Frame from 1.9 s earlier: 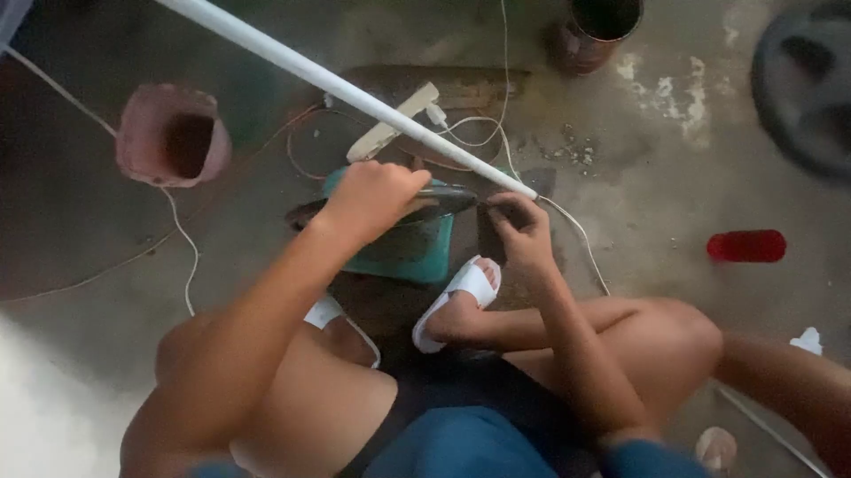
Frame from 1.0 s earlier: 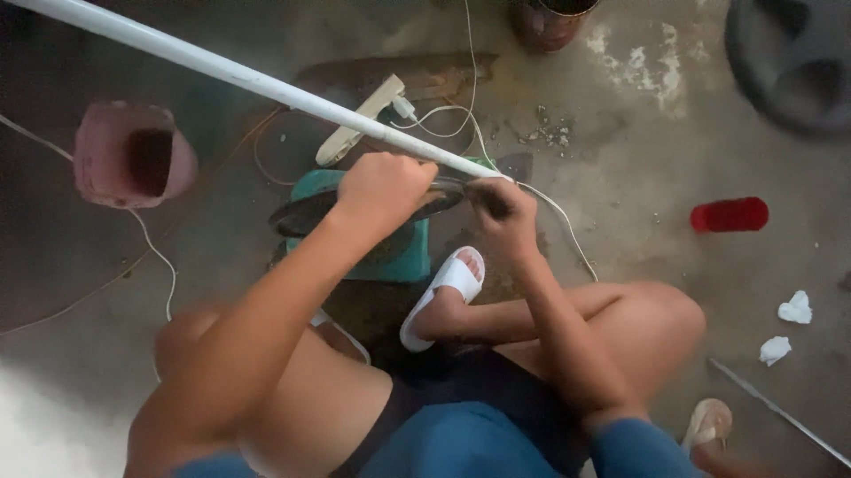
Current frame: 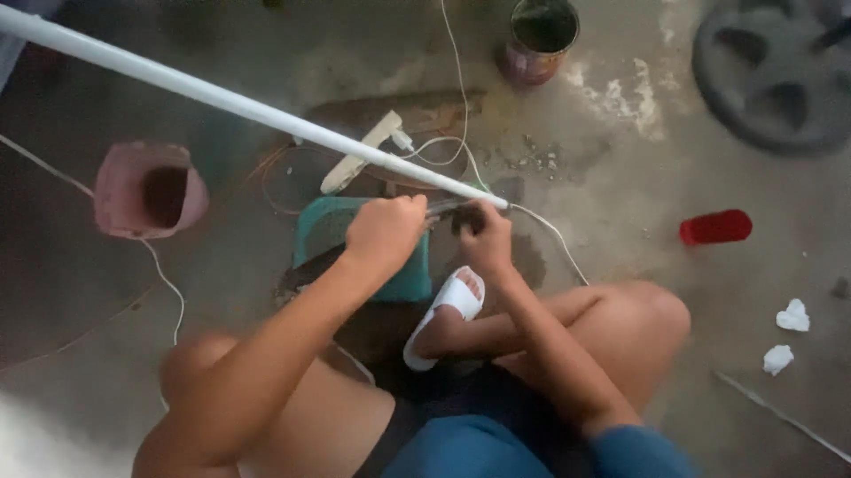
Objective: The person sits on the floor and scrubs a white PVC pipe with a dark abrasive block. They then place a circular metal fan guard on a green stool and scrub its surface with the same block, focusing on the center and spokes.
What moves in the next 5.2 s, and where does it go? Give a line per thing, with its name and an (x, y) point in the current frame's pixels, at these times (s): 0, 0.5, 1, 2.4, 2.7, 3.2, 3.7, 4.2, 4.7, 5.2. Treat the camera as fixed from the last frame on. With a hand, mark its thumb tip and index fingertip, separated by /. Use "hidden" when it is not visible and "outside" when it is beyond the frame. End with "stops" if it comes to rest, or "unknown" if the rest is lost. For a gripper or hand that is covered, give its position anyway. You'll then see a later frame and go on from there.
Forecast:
round black fan guard: (372, 243) (370, 257) (377, 262) (369, 269) stops
dark abrasive sandpaper: (467, 219) (462, 224) (463, 224) (438, 232) (455, 229) (457, 224) (501, 231) (464, 242) (466, 234) (462, 215)
left hand: (418, 222)/(408, 217) (411, 233)/(397, 226) (404, 237)/(392, 231) (415, 227)/(402, 212) (429, 235)/(412, 214) (424, 230)/(409, 211) (433, 247)/(419, 224) (435, 253)/(435, 244) (421, 222)/(427, 213) (415, 199)/(413, 192)
right hand: (465, 228)/(463, 210) (460, 230)/(461, 215) (449, 233)/(460, 209) (455, 252)/(453, 222) (484, 226)/(486, 209) (495, 225)/(492, 213) (492, 228)/(500, 219) (453, 257)/(445, 234) (469, 258)/(469, 243) (484, 257)/(491, 232)

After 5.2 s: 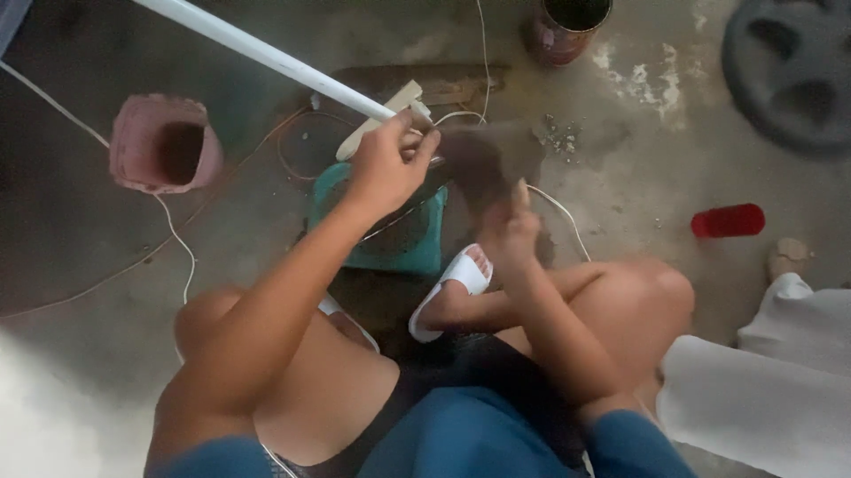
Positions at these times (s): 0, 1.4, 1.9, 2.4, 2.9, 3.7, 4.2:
round black fan guard: (386, 210) (392, 196) (394, 189) (391, 188) (395, 188) stops
dark abrasive sandpaper: (476, 166) (516, 169) (513, 167) (522, 174) (523, 175) (519, 166) (515, 170)
left hand: (433, 138)/(431, 135) (442, 191)/(445, 170) (443, 186)/(453, 164) (440, 181)/(445, 161) (442, 187)/(450, 164) (463, 179)/(461, 172) (461, 177)/(463, 169)
right hand: (493, 216)/(502, 192) (494, 205)/(491, 177) (481, 180)/(504, 166) (495, 194)/(493, 180) (498, 188)/(496, 179) (481, 187)/(490, 168) (477, 181)/(484, 169)

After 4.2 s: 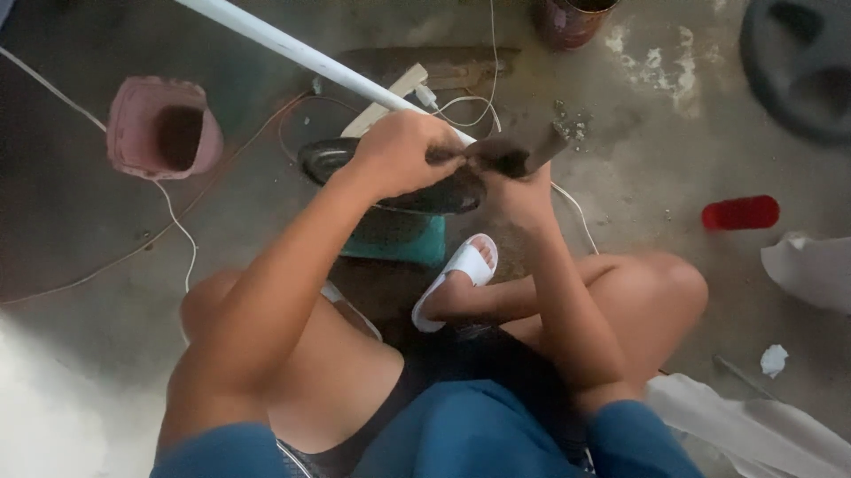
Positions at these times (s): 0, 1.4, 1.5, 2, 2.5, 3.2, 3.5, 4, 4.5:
dark abrasive sandpaper: (512, 153) (512, 149) (512, 149) (510, 159) (509, 175) (512, 200) (512, 203) (504, 222) (496, 211)
left hand: (456, 162)/(457, 154) (457, 156)/(462, 148) (457, 154)/(464, 149) (454, 159)/(457, 144) (451, 170)/(450, 152) (443, 183)/(466, 154) (443, 184)/(462, 153) (438, 192)/(462, 161) (438, 194)/(469, 143)
right hand: (472, 165)/(480, 153) (465, 163)/(486, 141) (464, 160)/(481, 139) (477, 163)/(475, 148) (482, 186)/(473, 160) (472, 197)/(469, 188) (478, 195)/(474, 191) (470, 204)/(462, 195) (453, 191)/(450, 192)

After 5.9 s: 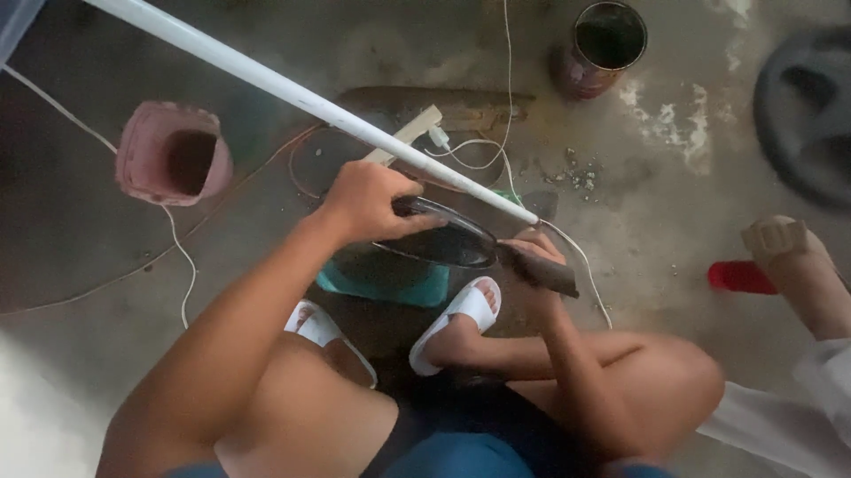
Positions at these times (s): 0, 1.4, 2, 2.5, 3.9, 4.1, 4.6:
dark abrasive sandpaper: (540, 270) (534, 269) (536, 269) (538, 274) (520, 250) (524, 250) (474, 233)
left hand: (442, 215)/(397, 214) (466, 248)/(436, 229) (457, 236)/(430, 223) (444, 229)/(422, 219) (433, 226)/(415, 202) (412, 215)/(395, 195) (430, 231)/(418, 207)
right hand: (496, 247)/(493, 238) (488, 258)/(487, 244) (490, 250)/(493, 245) (495, 255)/(493, 250) (471, 237)/(477, 236) (479, 238)/(481, 236) (430, 221)/(434, 221)

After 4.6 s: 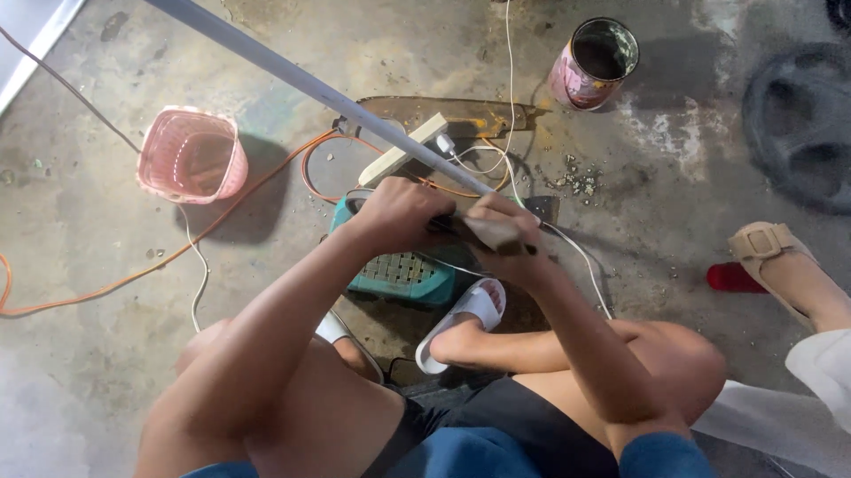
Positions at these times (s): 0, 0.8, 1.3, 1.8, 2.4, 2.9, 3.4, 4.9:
dark abrasive sandpaper: (495, 236) (533, 263) (529, 251) (537, 250) (538, 252) (518, 246) (535, 257) (540, 255)
left hand: (450, 237)/(439, 215) (442, 218)/(421, 202) (454, 231)/(433, 211) (442, 226)/(432, 206) (441, 227)/(426, 206) (467, 247)/(453, 228) (452, 228)/(439, 207) (442, 223)/(429, 204)
right hand: (455, 224)/(459, 223) (507, 239)/(509, 231) (494, 231)/(488, 229) (492, 234)/(490, 231) (497, 237)/(496, 235) (474, 235)/(479, 236) (502, 230)/(503, 232) (505, 235)/(504, 230)

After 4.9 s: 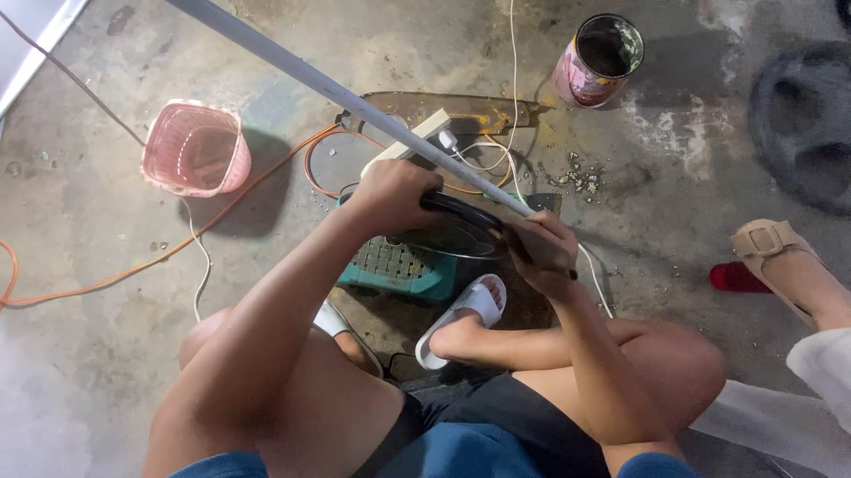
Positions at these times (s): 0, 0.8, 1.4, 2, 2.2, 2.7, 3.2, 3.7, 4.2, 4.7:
round black fan guard: (428, 223) (434, 224) (426, 208) (418, 217) (419, 230) (418, 249) (427, 249) (432, 250) (421, 250) (419, 254)
dark abrasive sandpaper: (540, 248) (531, 246) (539, 229) (529, 179) (505, 203) (475, 229) (446, 200) (383, 229) (465, 211) (436, 190)
left hand: (442, 216)/(428, 197) (454, 221)/(440, 201) (423, 206)/(412, 182) (394, 175)/(380, 193) (379, 202)/(373, 223) (362, 228)/(359, 232) (364, 247)/(363, 233) (366, 246)/(365, 233) (359, 248)/(354, 236) (358, 252)/(353, 233)
right hand: (505, 229)/(505, 224) (497, 236)/(495, 219) (501, 214)/(497, 212) (465, 174)/(482, 175) (471, 218)/(488, 219) (468, 237)/(472, 224) (454, 214)/(441, 195) (406, 220)/(380, 218) (469, 229)/(470, 218) (444, 206)/(434, 202)

